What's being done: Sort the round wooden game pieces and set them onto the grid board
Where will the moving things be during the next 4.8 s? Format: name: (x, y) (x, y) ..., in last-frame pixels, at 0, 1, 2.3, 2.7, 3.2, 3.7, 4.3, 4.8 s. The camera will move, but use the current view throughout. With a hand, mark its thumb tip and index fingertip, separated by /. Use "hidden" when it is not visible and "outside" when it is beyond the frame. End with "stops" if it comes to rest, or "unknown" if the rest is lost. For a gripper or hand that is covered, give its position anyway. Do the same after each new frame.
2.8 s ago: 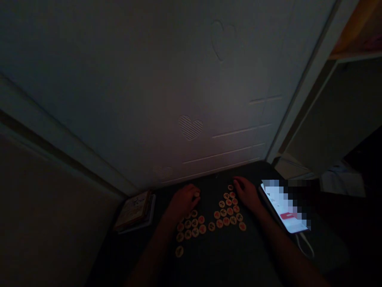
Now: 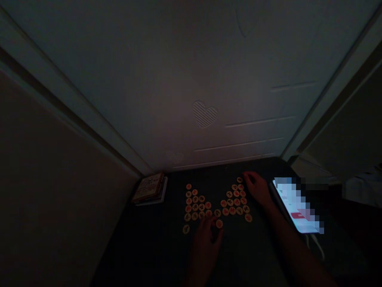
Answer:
printed game box lid: (149, 187) (149, 187) (149, 188) (181, 206) (236, 188) (210, 174) stops
white tray with red grid board: (154, 198) (154, 198) (154, 198) (154, 198) (154, 198) (154, 198) (148, 196) (166, 209)
left hand: (220, 230)/(219, 219) (188, 233)/(186, 227) (158, 193)/(147, 182) (191, 223)/(177, 198) (176, 218)/(169, 204) (155, 211)/(152, 204) (154, 211)/(154, 208) (170, 237)/(175, 229)
right hand: (245, 175)/(243, 174) (245, 220)/(251, 218) (251, 224)/(254, 223) (227, 221)/(227, 208) (245, 184)/(241, 180) (214, 167)/(216, 163) (211, 188)/(208, 178) (232, 226)/(227, 213)

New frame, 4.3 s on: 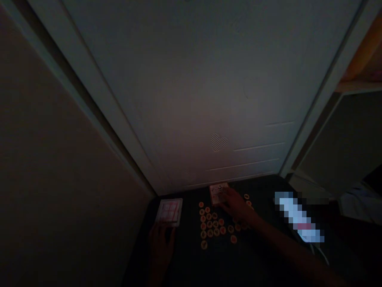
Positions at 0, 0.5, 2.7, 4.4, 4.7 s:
white tray with red grid board: (169, 213) (200, 231) (250, 279) (242, 266) (243, 265)
left hand: (172, 229)/(171, 226) (196, 249)/(198, 242) unknown
right hand: (223, 205)/(220, 194) (249, 235)/(242, 225) (254, 274)/(250, 254) (254, 259)/(251, 254) (253, 256)/(251, 254)

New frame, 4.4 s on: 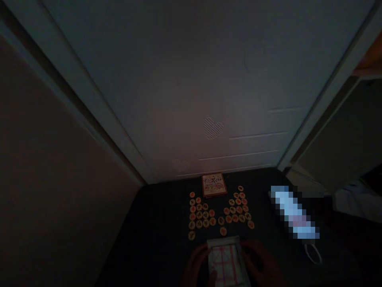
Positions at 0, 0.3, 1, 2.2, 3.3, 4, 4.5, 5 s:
left hand: (212, 270)/(210, 252) (212, 264)/(210, 250) (209, 258)/(208, 246) (205, 235)/(207, 226) (221, 223)/(222, 223) (221, 222)/(222, 220) (222, 221)/(224, 222) (218, 223)/(219, 220)

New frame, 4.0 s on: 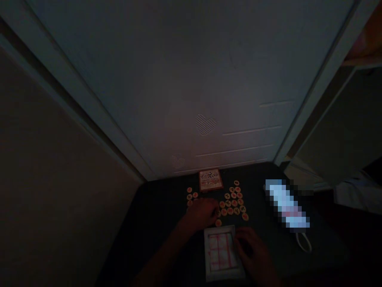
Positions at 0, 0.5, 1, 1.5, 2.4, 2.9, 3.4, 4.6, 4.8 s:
round wooden piece with black character: (217, 214) (217, 213) (213, 212) (209, 234) hidden hidden hidden hidden hidden
left hand: (216, 216)/(218, 213) (218, 214)/(219, 215) (212, 216)/(213, 213) (207, 246)/(211, 241) (212, 240)/(212, 231) (207, 241)/(213, 231) (208, 238)/(209, 236) stops

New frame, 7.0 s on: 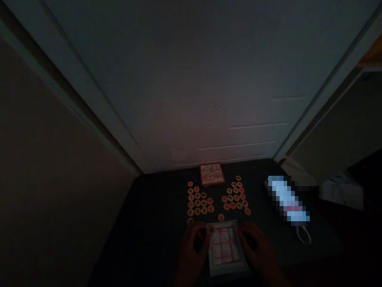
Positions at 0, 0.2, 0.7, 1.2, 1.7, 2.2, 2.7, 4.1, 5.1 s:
round wooden piece with black character: (245, 203) (245, 203) (245, 203) (245, 203) (245, 203) (245, 205) (250, 201) (234, 225) (226, 238)
left hand: (209, 234)/(208, 228) (213, 232)/(209, 221) (211, 233)/(211, 223) (211, 230)/(209, 221) (205, 233)/(206, 227) (206, 231)/(207, 228) (205, 231)/(206, 228) (203, 231)/(204, 230) (224, 238)/(226, 234)
right hand: (241, 235)/(237, 232) (240, 235)/(237, 233) (240, 235)/(237, 233) (241, 235)/(237, 233) (249, 209)/(249, 205) (246, 205)/(246, 205) (251, 201)/(249, 201) (235, 231)/(232, 222) (229, 248)/(226, 239)

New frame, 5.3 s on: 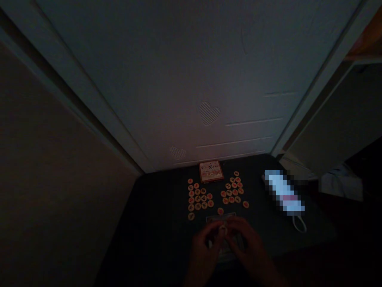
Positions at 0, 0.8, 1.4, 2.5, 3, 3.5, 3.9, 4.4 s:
round wooden piece with black character: (223, 230) (215, 231) stops
left hand: (224, 230)/(225, 225) (207, 235)/(209, 228) (208, 236)/(209, 228) (208, 236)/(210, 229) (208, 235)/(210, 228) (208, 235)/(209, 228) (213, 223)/(215, 220) (229, 186)/(230, 182)
right hand: (230, 237)/(224, 228) (219, 238)/(215, 236) (217, 238)/(212, 233) (219, 239)/(211, 237) (224, 237)/(217, 236) (255, 216)/(252, 212) stops

